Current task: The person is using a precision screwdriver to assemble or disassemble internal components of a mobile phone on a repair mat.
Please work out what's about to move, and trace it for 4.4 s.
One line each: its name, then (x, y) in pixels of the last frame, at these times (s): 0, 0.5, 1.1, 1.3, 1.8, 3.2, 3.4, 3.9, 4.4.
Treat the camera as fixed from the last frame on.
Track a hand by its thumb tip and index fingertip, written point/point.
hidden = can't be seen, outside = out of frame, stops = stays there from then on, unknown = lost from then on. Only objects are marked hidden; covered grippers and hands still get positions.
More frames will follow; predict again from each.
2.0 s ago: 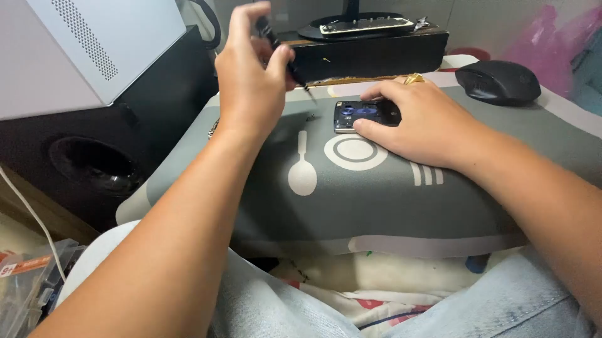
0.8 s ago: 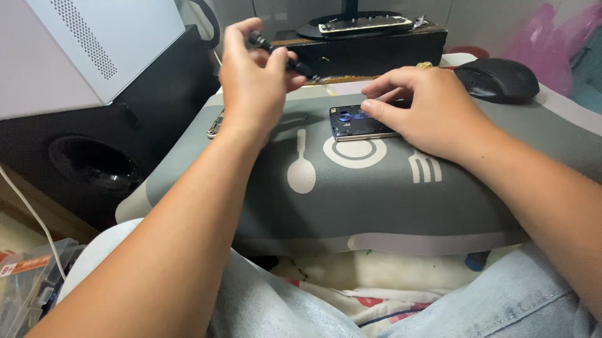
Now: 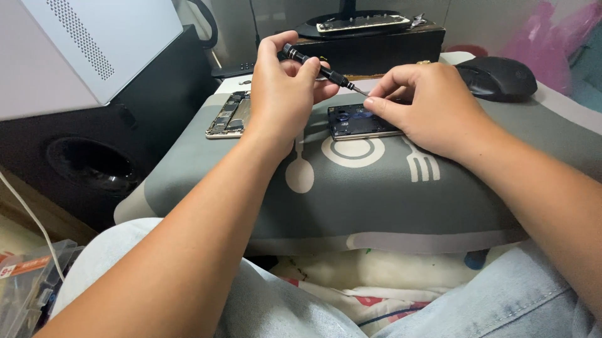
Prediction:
black precision screwdriver: (322, 69) (321, 58) (330, 65) (331, 66) (340, 66) (346, 66) (346, 66) (345, 64) (290, 39)
left hand: (313, 62)/(297, 38) (319, 42)/(299, 15) (329, 53)/(316, 13) (328, 53)/(321, 12) (331, 52)/(328, 15) (348, 47)/(339, 25) (349, 47)/(340, 19) (355, 37)/(349, 7) (297, 33)/outside
right hand: (369, 103)/(371, 108) (357, 139)/(360, 106) (357, 140)/(358, 112) stops

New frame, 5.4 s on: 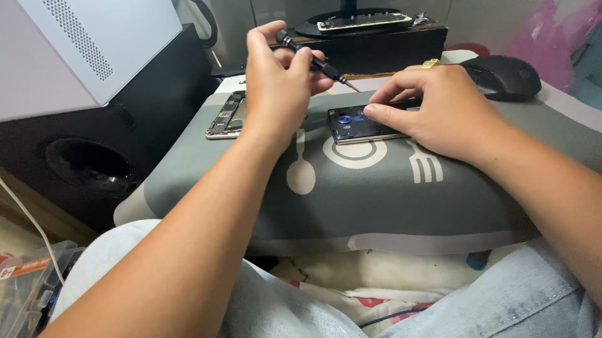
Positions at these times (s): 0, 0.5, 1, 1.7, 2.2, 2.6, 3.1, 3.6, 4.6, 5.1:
black precision screwdriver: (318, 63) (333, 68) (334, 68) (336, 64) (314, 58) (319, 59) (329, 57) (337, 56) stops
left hand: (303, 51)/(285, 28) (319, 54)/(301, 31) (319, 55)/(301, 33) (327, 52)/(309, 21) (307, 46)/(294, 5) (311, 50)/(305, 6) (334, 46)/(327, 1) (332, 37)/outside (335, 42)/outside (324, 40)/(340, 1)
right hand: (369, 112)/(373, 112) (370, 110)/(378, 112) (376, 105)/(382, 113) (375, 107)/(383, 112) (357, 127)/(357, 111) stops

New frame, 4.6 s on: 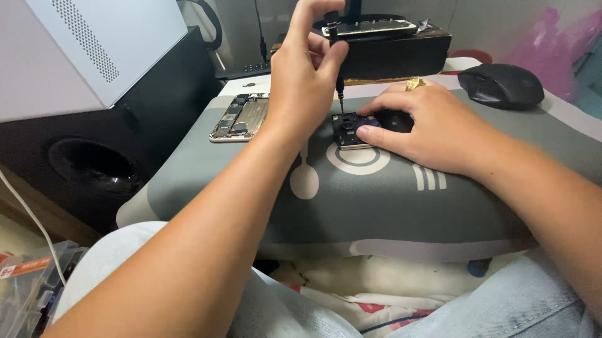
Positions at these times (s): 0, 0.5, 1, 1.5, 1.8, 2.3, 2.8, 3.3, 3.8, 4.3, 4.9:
black precision screwdriver: (338, 68) (339, 66) (338, 67) (340, 66) (287, 52) (281, 76) (285, 72) (283, 76) (287, 74) (332, 75) (335, 78)
left hand: (339, 49)/(341, 8) (329, 46)/(345, 9) (332, 46)/(344, 8) (341, 62)/(344, 8) (292, 39)/(269, 19) (274, 61)/(260, 31) (277, 58)/(264, 29) (278, 60)/(264, 30) (276, 60)/(267, 33) (320, 58)/(303, 41) (325, 60)/(309, 42)
right hand: (360, 132)/(358, 118) (359, 133)/(358, 117) (360, 134)/(357, 119) (360, 135)/(359, 119) (358, 145)/(355, 120) (358, 148)/(355, 118) (360, 134)/(360, 113) (369, 122)/(365, 113) (374, 118)/(370, 111) (374, 114)/(376, 111) (376, 110)/(382, 115)

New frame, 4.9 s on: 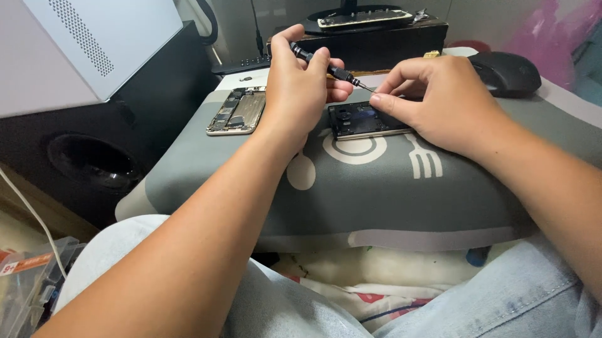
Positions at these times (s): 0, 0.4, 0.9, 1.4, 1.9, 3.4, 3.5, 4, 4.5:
black precision screwdriver: (331, 69) (332, 67) (333, 69) (355, 67) (363, 70) (379, 64) (380, 61) (385, 61) (389, 61)
left hand: (321, 51)/(305, 33) (326, 47)/(305, 26) (324, 46)/(304, 22) (357, 38)/(347, 1) (370, 51)/(367, 8) (384, 53)/(384, 6) (373, 51)/outside (395, 53)/outside (381, 53)/outside
right hand: (373, 100)/(379, 105) (373, 104)/(380, 108) (372, 110)/(379, 107) (378, 111)/(379, 110) (383, 110)/(380, 110) (387, 106)/(389, 117) stops

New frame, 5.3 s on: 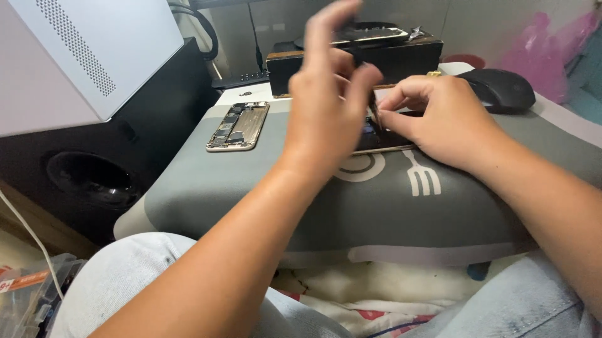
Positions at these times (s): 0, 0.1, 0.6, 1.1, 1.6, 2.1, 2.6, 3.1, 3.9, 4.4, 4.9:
black precision screwdriver: (361, 75) (341, 67) (334, 72) (336, 72) (336, 71) (317, 64) (348, 80) (359, 84) (366, 79) (367, 79) (371, 77)
left hand: (366, 74)/(355, 8) (343, 57)/(310, 7) (332, 65)/(304, 26) (335, 66)/(308, 24) (333, 64)/(309, 19) (316, 56)/(295, 19) (349, 70)/(337, 23) (361, 76)/(357, 18) (363, 56)/(377, 18) (376, 64)/(378, 19) (366, 63)/(384, 16)
right hand: (381, 118)/(382, 117) (375, 115)/(381, 117) (374, 115)/(377, 117) (373, 115)/(377, 119) (374, 117)/(376, 120) (390, 133)/(384, 116) (384, 151)/(373, 132) stops

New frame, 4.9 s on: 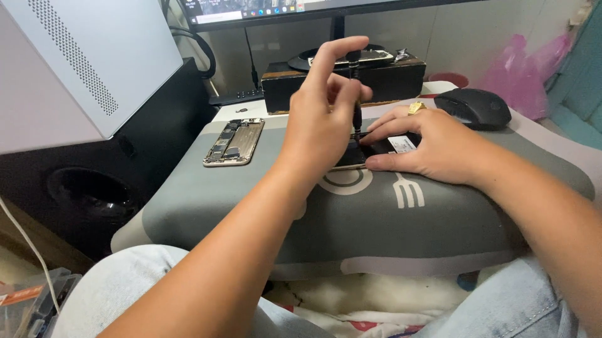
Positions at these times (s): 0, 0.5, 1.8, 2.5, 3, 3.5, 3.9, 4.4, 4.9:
black precision screwdriver: (356, 100) (353, 100) (358, 100) (259, 90) (271, 113) (313, 107) (315, 107) (318, 106) (320, 105)
left hand: (350, 88)/(365, 47) (360, 87)/(360, 49) (352, 98)/(371, 45) (270, 90)/(243, 46) (274, 104)/(254, 77) (325, 92)/(289, 77) (328, 95)/(294, 79) (330, 95)/(299, 76) (331, 95)/(299, 74)
right hand: (367, 167)/(361, 145) (367, 166)/(362, 145) (368, 167)/(362, 145) (368, 167)/(362, 143) (366, 152)/(360, 135) (352, 144)/(351, 136) (355, 140)/(361, 144) stops

